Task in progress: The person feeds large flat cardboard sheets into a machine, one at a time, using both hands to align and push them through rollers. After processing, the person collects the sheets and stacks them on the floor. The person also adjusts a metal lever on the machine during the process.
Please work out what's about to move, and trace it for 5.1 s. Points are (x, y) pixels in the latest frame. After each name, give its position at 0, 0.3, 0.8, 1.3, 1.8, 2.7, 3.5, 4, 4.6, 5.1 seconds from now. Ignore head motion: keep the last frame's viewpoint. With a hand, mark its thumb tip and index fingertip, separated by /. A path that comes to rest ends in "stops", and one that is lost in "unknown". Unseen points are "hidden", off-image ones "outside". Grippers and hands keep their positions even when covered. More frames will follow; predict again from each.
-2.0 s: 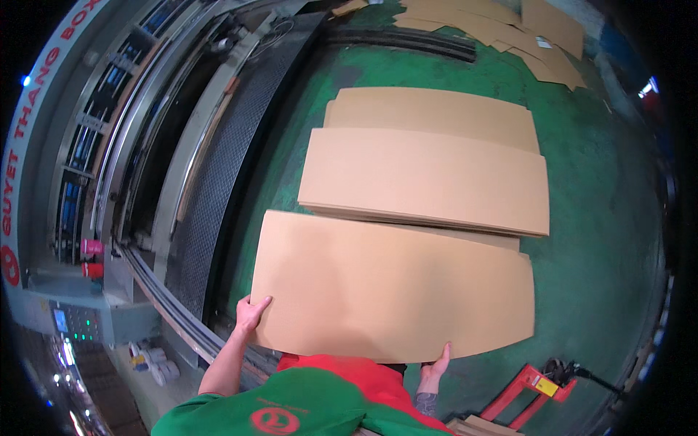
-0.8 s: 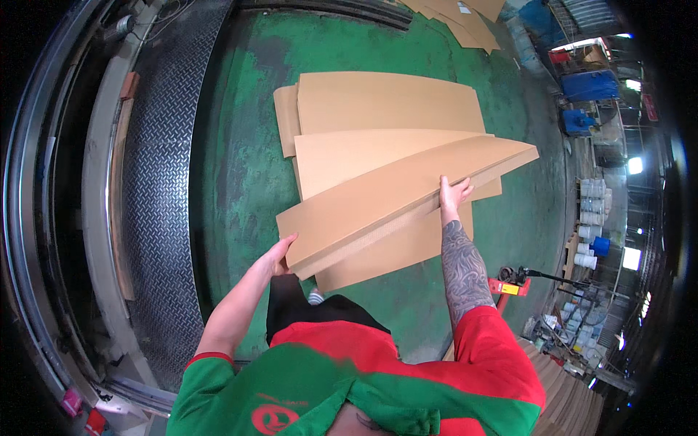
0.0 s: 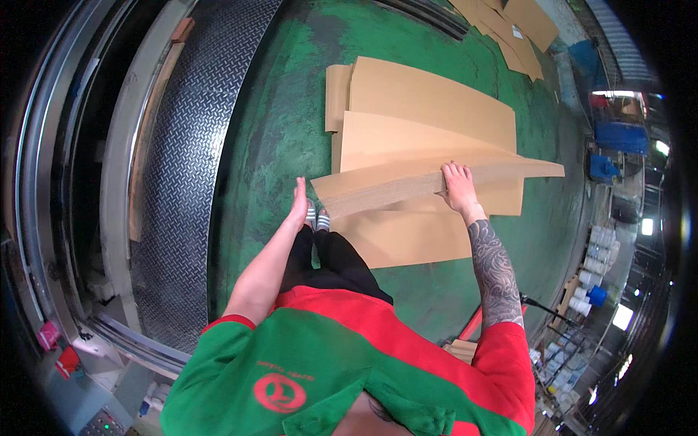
bundle of brown cardboard sheets: (420, 181) (415, 178) (414, 177) (416, 175) (416, 175) (418, 176) (420, 176) (419, 177) (421, 153) (333, 108)
left hand: (301, 176)/(310, 181) (306, 171)/(321, 160) (308, 167)/(316, 159) (312, 165)/(316, 158) (302, 158)/(306, 156) (283, 174)/(288, 170) (302, 165)/(306, 161) (335, 201)/(327, 177) (118, 214)/(123, 181) (69, 226)/(69, 163)
right hand: (440, 192)/(444, 167) (436, 188)/(439, 156) (435, 185)/(436, 157) (435, 182)/(435, 152) (437, 181)/(436, 154) (438, 188)/(435, 162) (437, 187)/(436, 161) (440, 186)/(436, 165) (514, 183)/(536, 135) (433, 182)/(410, 177)

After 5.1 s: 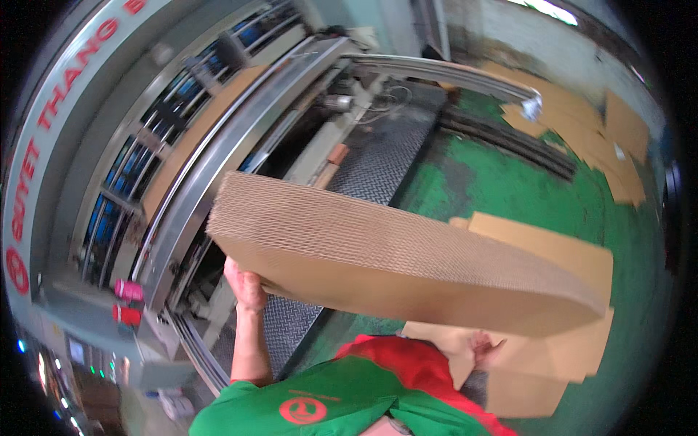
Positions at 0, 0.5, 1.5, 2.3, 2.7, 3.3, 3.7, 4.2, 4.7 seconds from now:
bundle of brown cardboard sheets: (420, 267) (370, 288) (193, 167) (190, 166) (189, 162) (179, 148) (183, 153) stops
left hand: (247, 277)/(248, 244) (234, 291)/(242, 274) (137, 262)/(145, 261) (155, 259)/(155, 258) (152, 252)/(154, 251) (130, 222)/(131, 222) (139, 230)/(141, 234) stops
right hand: (508, 337)/(490, 330) (487, 322)/(479, 314) (266, 121)/(265, 124) (237, 115)/(242, 121) (239, 109)/(247, 109) (212, 99)/(229, 98) (222, 101)/(236, 101) (227, 96)/(239, 93) (227, 94)/(239, 91)

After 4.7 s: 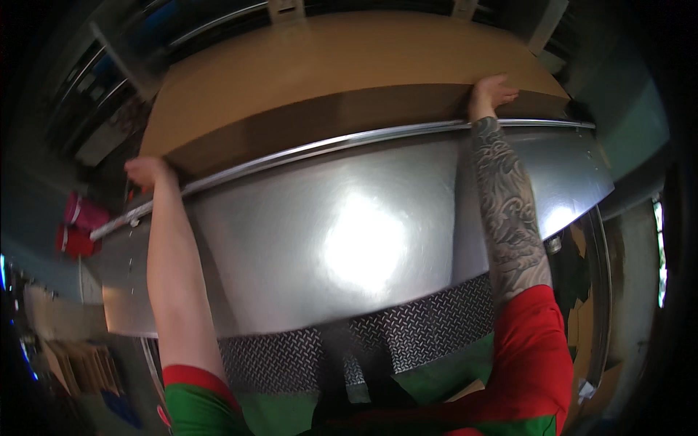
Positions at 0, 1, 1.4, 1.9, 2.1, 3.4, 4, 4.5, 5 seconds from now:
bundle of brown cardboard sheets: (347, 68) (319, 72) stops
left hand: (128, 162)/(139, 167) (275, 413)/(277, 413) (198, 398)/(186, 397) (184, 399)/(179, 400) (184, 400)/(178, 400) (184, 399)/(178, 399) (184, 399)/(177, 398) (180, 399)/(176, 396) (181, 396)/(167, 385)
right hand: (506, 72)/(515, 88) (424, 345)/(427, 342) (366, 333)/(365, 329) (342, 391)/(349, 386) (341, 399)/(347, 394) (318, 410)/(327, 406) stops

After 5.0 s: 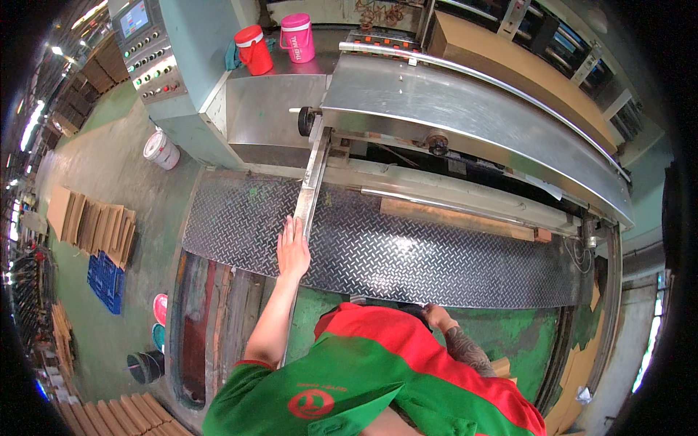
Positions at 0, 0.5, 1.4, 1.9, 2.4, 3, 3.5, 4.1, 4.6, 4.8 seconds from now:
left hand: (303, 238)/(295, 218) (312, 198)/(302, 181) (313, 190)/(300, 181) (314, 184)/(298, 175) (317, 165)/(302, 165) (303, 239)/(284, 229) (297, 259)/(282, 257) (301, 256)/(282, 259) (311, 213)/(293, 222) (309, 215)/(292, 225)
right hand: (420, 313)/(423, 309) (427, 317)/(430, 316) (422, 325)/(426, 321) (424, 331)/(426, 330) (429, 347)/(429, 346) (443, 309)/(442, 309) (444, 301)/(446, 302) (469, 240)/(469, 239) (512, 132)/(516, 140) (512, 133)/(516, 137)

